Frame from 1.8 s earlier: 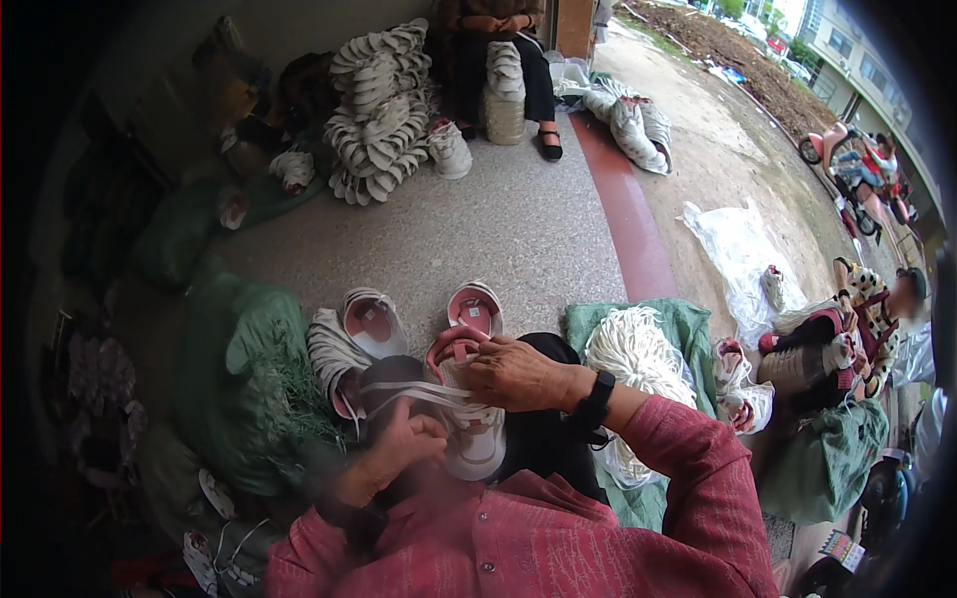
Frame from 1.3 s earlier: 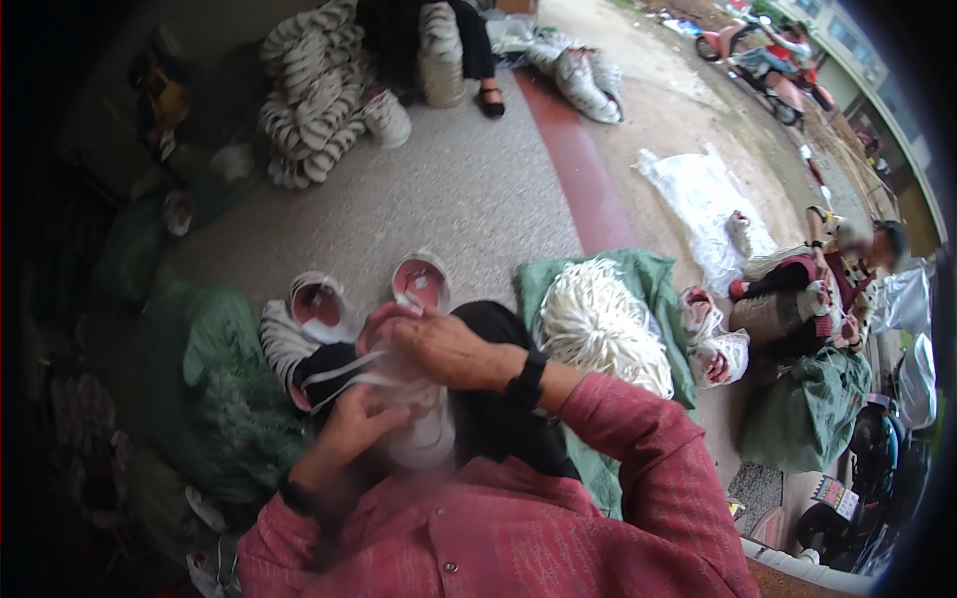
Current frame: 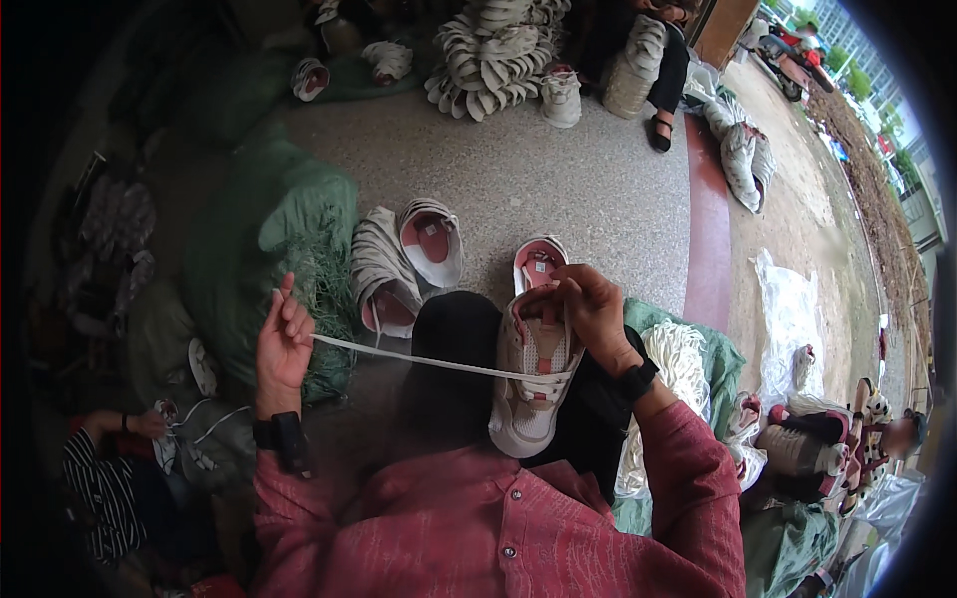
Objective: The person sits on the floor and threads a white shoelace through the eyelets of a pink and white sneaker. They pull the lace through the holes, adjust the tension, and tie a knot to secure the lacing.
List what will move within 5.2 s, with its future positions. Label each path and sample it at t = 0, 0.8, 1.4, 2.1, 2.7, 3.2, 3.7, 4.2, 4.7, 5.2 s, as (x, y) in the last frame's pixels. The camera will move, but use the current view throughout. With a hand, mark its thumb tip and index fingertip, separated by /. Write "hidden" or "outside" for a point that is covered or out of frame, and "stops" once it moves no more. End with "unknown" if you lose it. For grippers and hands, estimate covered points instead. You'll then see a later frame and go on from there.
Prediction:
white shoelace: (471, 369) (494, 370) (525, 382) (538, 388) (528, 386) (516, 386) (561, 379) (579, 358) (604, 356) (519, 392)
left hand: (274, 293)/(292, 274) (332, 319)/(349, 319) (506, 375)/(499, 379) (522, 369)/(520, 362) (509, 382)/(509, 359) (514, 378)/(511, 360) (534, 399)/(525, 379) (515, 390)/(514, 383) (617, 373)/(632, 336) (157, 243)/(172, 267)
right hand: (565, 280)/(557, 272) (709, 436)/(712, 435) (559, 378)/(551, 368) (559, 377)/(556, 379) (561, 368)/(558, 375) (541, 375)/(533, 370) (666, 292)/(652, 310) (791, 286)/(793, 291) (879, 297)/(880, 305) (642, 348)/(633, 343)

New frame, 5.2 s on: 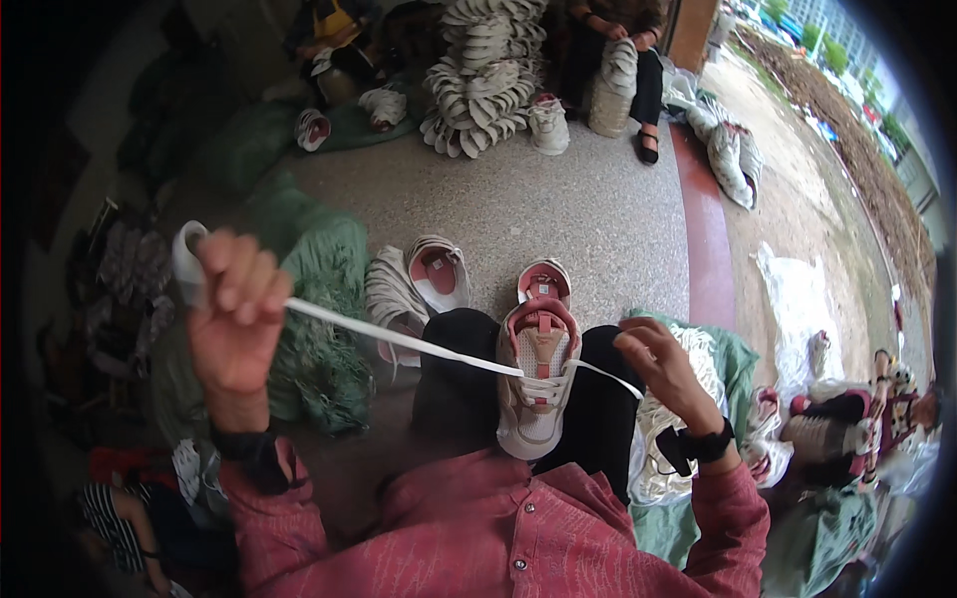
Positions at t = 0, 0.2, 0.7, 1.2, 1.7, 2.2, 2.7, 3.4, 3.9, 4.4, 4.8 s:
white shoelace: (501, 369) (489, 370) (573, 373) (575, 374) (553, 382) (544, 388) (555, 373) (555, 379) (545, 392) stops
left hand: (205, 254)/(218, 271) (163, 291)/(167, 297) (503, 373)/(509, 362) (527, 364)/(522, 364) (539, 376)/(533, 370) (537, 372)/(537, 367) (523, 366)/(522, 337) (533, 377)/(533, 369) (535, 364)/(530, 362) (538, 375)/(535, 367) (539, 376)/(536, 365)
right hand: (630, 340)/(624, 338) (590, 383)/(592, 379) (804, 368)/(795, 381) (790, 389)/(793, 365) (636, 369)/(624, 367) (574, 380)/(567, 368) (664, 339)/(669, 338) (614, 386)/(612, 361) (569, 391)/(569, 387) (560, 376)/(557, 368) (560, 373)/(550, 369)

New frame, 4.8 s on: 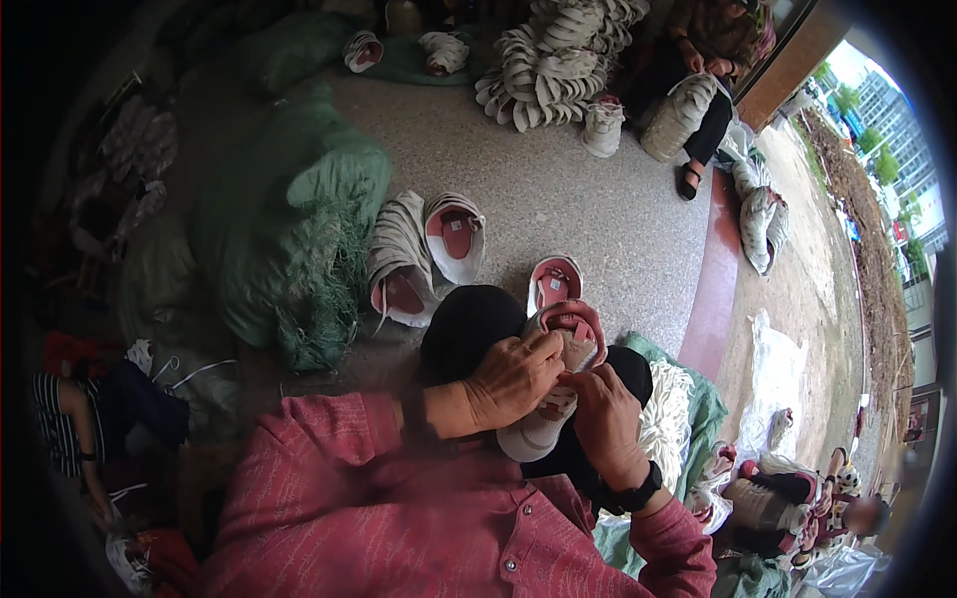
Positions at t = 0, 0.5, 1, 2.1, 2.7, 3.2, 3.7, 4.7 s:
white shoelace: (556, 401) (557, 400) (550, 372) (560, 378) (560, 386) (553, 395) (563, 388) (553, 377)
left hand: (555, 380)/(556, 369) (555, 379)/(555, 369) (329, 199)/(325, 195) (427, 296)/(437, 309) (547, 393)/(549, 363) (543, 387)/(553, 375) (559, 366)/(542, 387) (290, 261)/(301, 260)
right hand: (577, 383)/(569, 377) (576, 387)/(575, 383) (646, 376)/(649, 367) (735, 405)/(731, 403) (589, 402)/(586, 391) (579, 403)/(575, 381) (608, 374)/(597, 365) (712, 431)/(707, 425)

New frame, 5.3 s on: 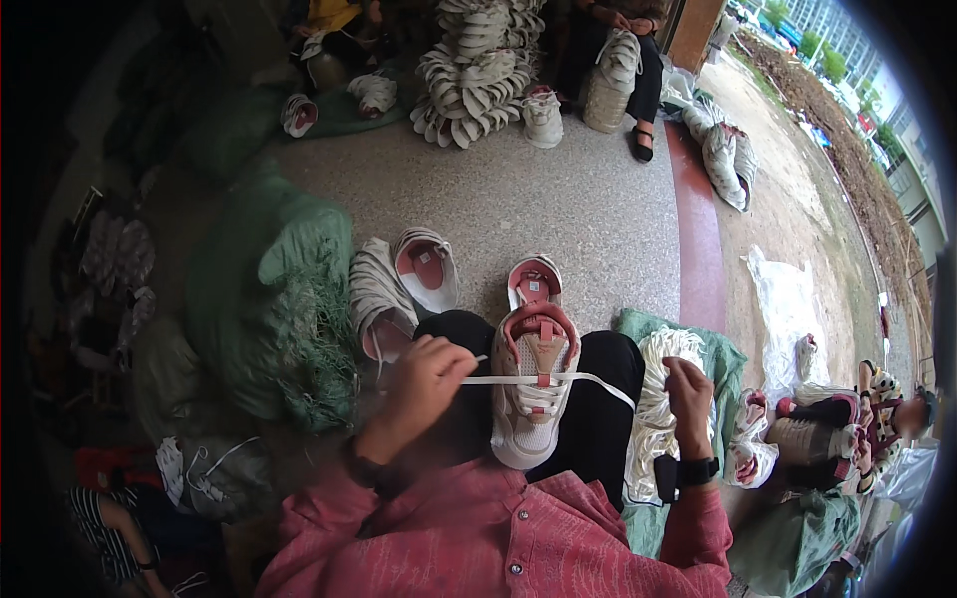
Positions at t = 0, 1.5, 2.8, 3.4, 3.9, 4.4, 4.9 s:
white shoelace: (538, 384) (537, 390) (530, 392) (548, 383) (551, 383) (563, 382) (554, 382)
left hand: (469, 366)/(465, 363) (504, 377)/(498, 376) (507, 375)/(517, 351) (521, 397)/(520, 367) (512, 390)/(511, 382) (545, 381)/(553, 367) (559, 364)/(565, 357)
right hand: (674, 367)/(667, 360) (574, 386)/(578, 382) (558, 370)/(547, 356) (609, 321)/(601, 313) (629, 282)/(620, 286) (656, 291)/(654, 273) (577, 384)/(562, 355)

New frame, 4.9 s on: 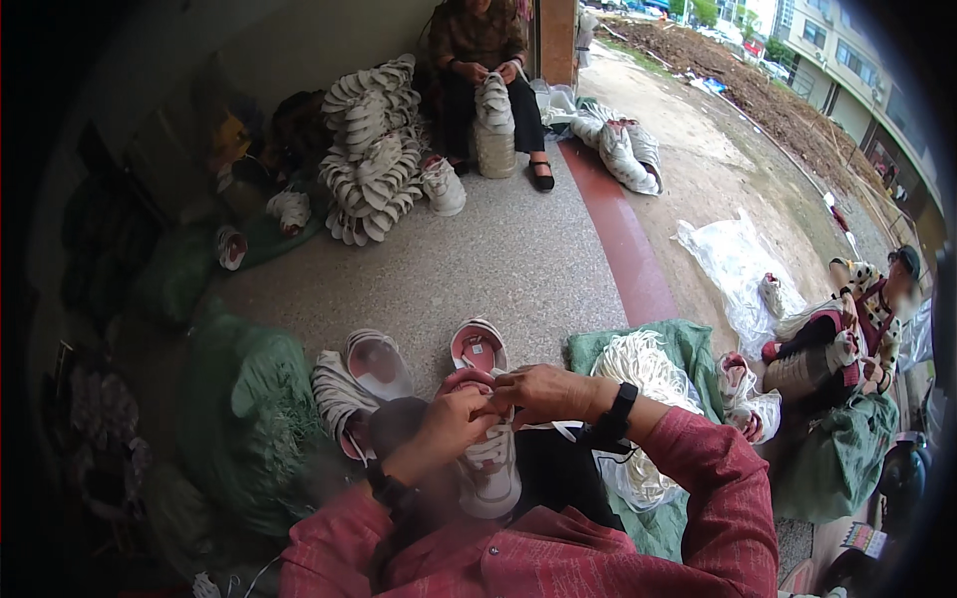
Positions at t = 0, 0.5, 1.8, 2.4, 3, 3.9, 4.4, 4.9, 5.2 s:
white shoelace: (496, 434) (497, 429) (478, 425) (479, 425) (478, 430) (478, 434) (476, 432) (485, 433) (486, 434)
left hand: (495, 417)/(499, 409) (497, 420)/(497, 415) (457, 429)/(454, 404) (467, 423)/(448, 404) (462, 450)/(459, 438) (462, 453)/(448, 438) (460, 448)/(451, 432) (468, 418)/(470, 405) (474, 402)/(470, 396)
right hand: (519, 428)/(495, 408) (515, 423)/(505, 408) (556, 326)/(556, 286) (550, 386)/(539, 369) (515, 433)/(509, 427) (507, 442)/(513, 434) (499, 426)/(518, 428) (499, 378)/(500, 385) (493, 371)/(500, 383)

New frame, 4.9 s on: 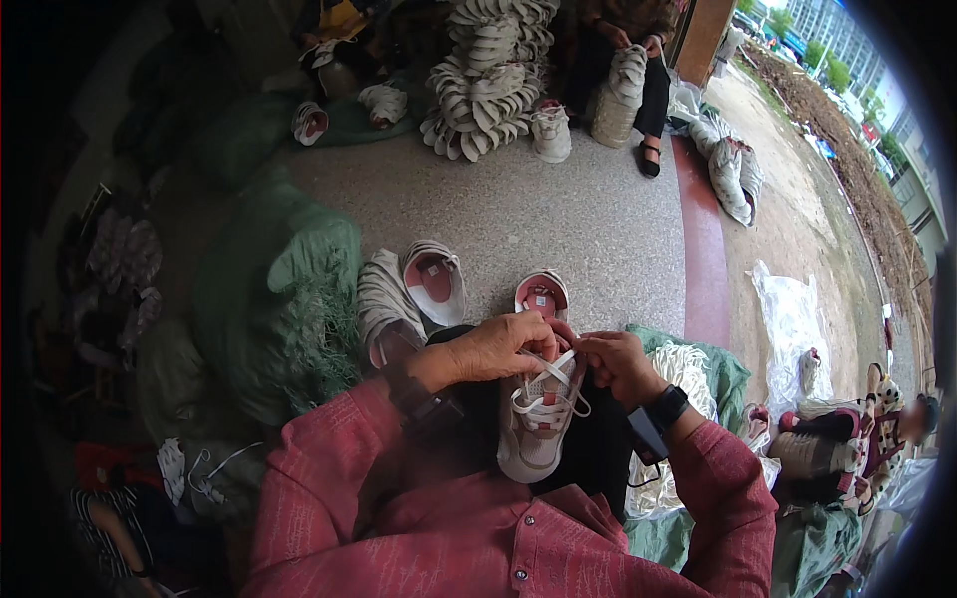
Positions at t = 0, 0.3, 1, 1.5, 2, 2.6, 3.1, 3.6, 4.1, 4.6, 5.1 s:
left hand: (540, 371)/(546, 359) (553, 357)/(550, 349) (549, 390)/(547, 377) (548, 371)/(540, 366) (557, 370)/(549, 366) (386, 359)/(384, 365) (363, 310)/(370, 308) (456, 352)/(455, 351) (561, 370)/(555, 364) (573, 373)/(572, 372) (574, 370)/(574, 371)
right hand: (579, 341)/(576, 348) (578, 332)/(579, 346) (579, 327)/(584, 347) (601, 303)/(588, 305) (627, 329)/(619, 316) (711, 348)/(692, 339) (708, 346)/(692, 338) (619, 373)/(609, 381) (594, 386)/(583, 391) (586, 377)/(586, 384) (589, 383)/(583, 399)

